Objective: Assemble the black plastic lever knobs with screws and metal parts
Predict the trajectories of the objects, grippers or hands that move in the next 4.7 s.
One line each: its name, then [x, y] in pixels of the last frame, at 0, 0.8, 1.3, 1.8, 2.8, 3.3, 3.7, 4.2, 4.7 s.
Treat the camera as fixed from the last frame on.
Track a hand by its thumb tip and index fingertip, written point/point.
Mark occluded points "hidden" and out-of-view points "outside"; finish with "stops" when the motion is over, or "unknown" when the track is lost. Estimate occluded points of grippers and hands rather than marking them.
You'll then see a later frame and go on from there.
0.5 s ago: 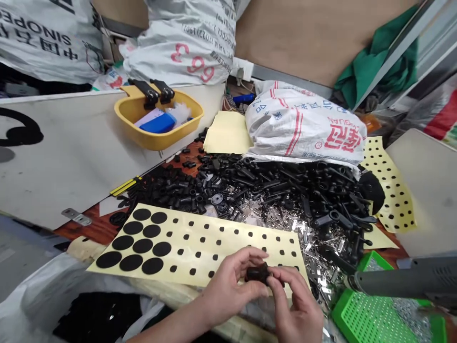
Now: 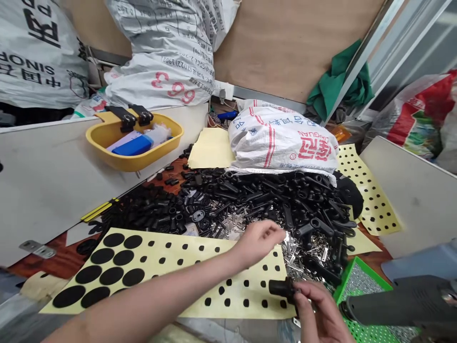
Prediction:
black plastic cylindrical knob with round base: [283, 288] [271, 289] [256, 292] [256, 293] [255, 306] [259, 306] [259, 306] [249, 306] [254, 307]
black plastic lever handle: hidden [249, 291] [242, 298] [246, 292] [246, 308] [252, 309] [251, 311] [240, 312] [242, 335]
left hand: [286, 236]/[285, 239] [263, 296]/[258, 272] [250, 306]/[251, 274] [246, 298]/[251, 276] [251, 314]/[257, 295] [256, 315]/[262, 294] [255, 320]/[263, 297] [251, 312]/[256, 300] [256, 307]/[260, 302]
right hand: [294, 292]/[291, 292] [287, 300]/[285, 297] [264, 298]/[261, 297] [264, 301]/[261, 300] [261, 303]/[259, 296] [265, 304]/[262, 300] [265, 305]/[263, 303] [257, 326]/[258, 305] [261, 315]/[260, 308]

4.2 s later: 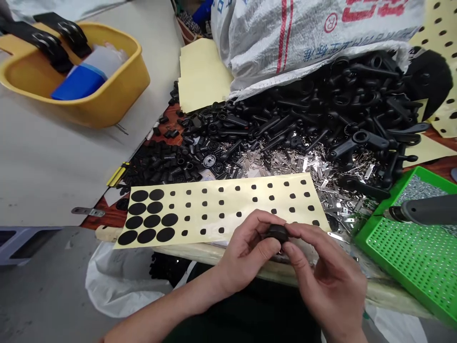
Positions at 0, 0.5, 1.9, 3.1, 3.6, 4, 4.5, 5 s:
black plastic cylindrical knob with round base: [277, 233] [284, 232] [316, 257] [312, 243] [307, 236] [322, 238] [320, 236] [349, 248]
black plastic lever handle: [268, 239] [273, 256] [307, 267] [291, 266] [285, 256] [301, 253] [302, 256] [333, 272]
left hand: [280, 240]/[285, 228] [286, 234]/[290, 227] [312, 258]/[325, 248] [304, 241]/[320, 246] [298, 232]/[314, 243] [313, 231]/[314, 250] [318, 235]/[317, 258] [362, 252]/[349, 259]
right hand: [289, 246]/[288, 232] [292, 238]/[290, 232] [325, 272]/[332, 261] unknown

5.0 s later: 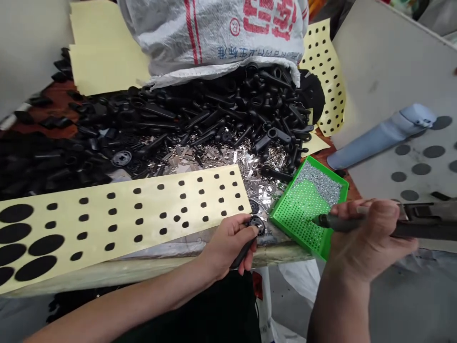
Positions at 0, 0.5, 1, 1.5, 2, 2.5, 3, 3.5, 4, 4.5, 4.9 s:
black plastic lever handle: [243, 251] [241, 248] [242, 248] [243, 249] [244, 249] [242, 250] [244, 242] [246, 235] [247, 234] [248, 232] [252, 238]
gray electric screwdriver: [395, 222] [397, 208] [388, 208] [369, 223] [307, 241] [290, 234] [288, 217] [362, 251] [413, 257] [416, 257] [358, 264]
left hand: [263, 227]/[257, 235] [262, 225]/[258, 231] [262, 224]/[258, 231] [260, 226]/[257, 231] [258, 227]/[257, 230] [258, 227]/[258, 231] [259, 228]/[259, 232] [261, 230]/[261, 223] [259, 229]/[257, 218] [260, 230]/[257, 217] [263, 236]/[266, 230]
right hand: [373, 199]/[365, 216] [365, 193]/[355, 207] [358, 193]/[350, 207] [420, 220]/[379, 215] [395, 255]/[323, 232] [339, 253]/[309, 226] [275, 208]/[281, 214] [401, 268]/[354, 233] [399, 246]/[372, 239] [391, 248]/[369, 238] outside/[386, 253]

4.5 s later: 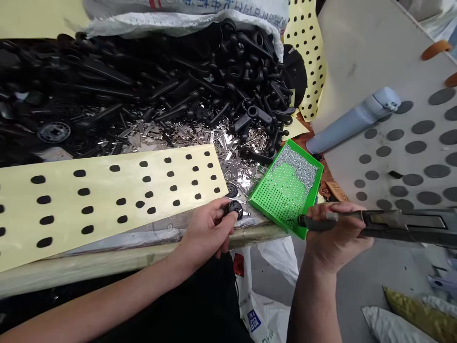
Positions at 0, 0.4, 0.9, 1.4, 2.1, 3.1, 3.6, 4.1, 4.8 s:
black plastic cylindrical knob with round base: [234, 210] [239, 215] [235, 215] [236, 213] [234, 215] [127, 222] [99, 229] outside outside
black plastic lever handle: [225, 216] [228, 222] [224, 222] [226, 223] [222, 221] [113, 242] [86, 247] outside outside
left hand: [236, 213]/[235, 202] [239, 219]/[243, 213] [237, 218]/[242, 214] [235, 220]/[240, 215] [237, 219]/[240, 214] [128, 245]/[147, 222] [100, 251]/[122, 228] outside/[4, 236] unknown
right hand: [357, 220]/[338, 213] [420, 228]/[354, 224] [356, 236]/[284, 205] [280, 194]/[275, 196] [348, 232]/[294, 190] [127, 228]/[125, 213] [108, 234]/[84, 222] outside outside

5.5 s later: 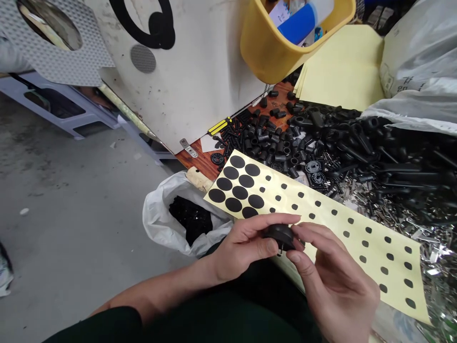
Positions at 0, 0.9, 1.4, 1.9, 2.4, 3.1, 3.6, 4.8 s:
black plastic cylindrical knob with round base: [280, 236] [232, 240] [237, 232] [238, 231] [241, 224] [240, 207] [266, 234] [366, 265]
black plastic lever handle: [268, 240] hidden hidden hidden hidden hidden hidden [351, 294]
long yellow sheet of black round stickers: [307, 222] [312, 222] [310, 221] [310, 221] [320, 231] [321, 233] [319, 225] [319, 225]
black round sticker with center hole: [256, 201] [256, 201] [256, 201] [252, 201] [253, 213] [268, 216] [297, 224] [404, 287]
left hand: [282, 245]/[299, 219] [242, 260]/[251, 219] [246, 254]/[254, 209] [249, 253]/[253, 215] [245, 246]/[259, 213] [265, 240]/[266, 181] [298, 284]/[292, 213] [379, 283]/[368, 258]
right hand: [291, 251]/[296, 234] [277, 211]/[277, 210] [259, 204]/[260, 209] [258, 209]/[259, 210] [260, 213]/[258, 213] [267, 213]/[269, 216] [303, 227]/[305, 218] [432, 300]/[440, 283]

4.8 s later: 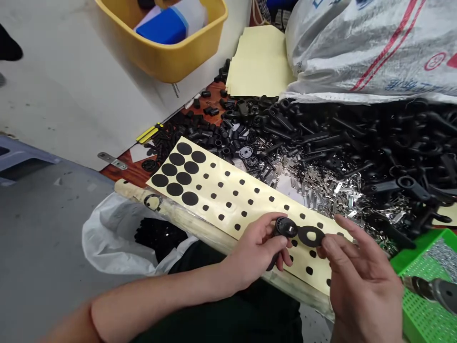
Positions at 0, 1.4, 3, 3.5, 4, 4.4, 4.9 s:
black plastic cylindrical knob with round base: [286, 228] [285, 227] [157, 234] hidden hidden hidden hidden
black plastic lever handle: [274, 257] [278, 239] hidden hidden hidden hidden hidden
long yellow sheet of black round stickers: [247, 209] [247, 209] [247, 209] [247, 209] [247, 209] [232, 214] [240, 221]
black round sticker with center hole: [311, 236] [287, 225] hidden hidden hidden hidden hidden
left hand: [291, 239]/[291, 221] [288, 238]/[290, 219] [169, 238]/[171, 234] [168, 233]/[180, 229] [262, 256]/[271, 248] [269, 287]/[284, 247] [268, 299]/[288, 259]
right hand: [323, 239]/[336, 224] [297, 227]/[314, 221] unknown

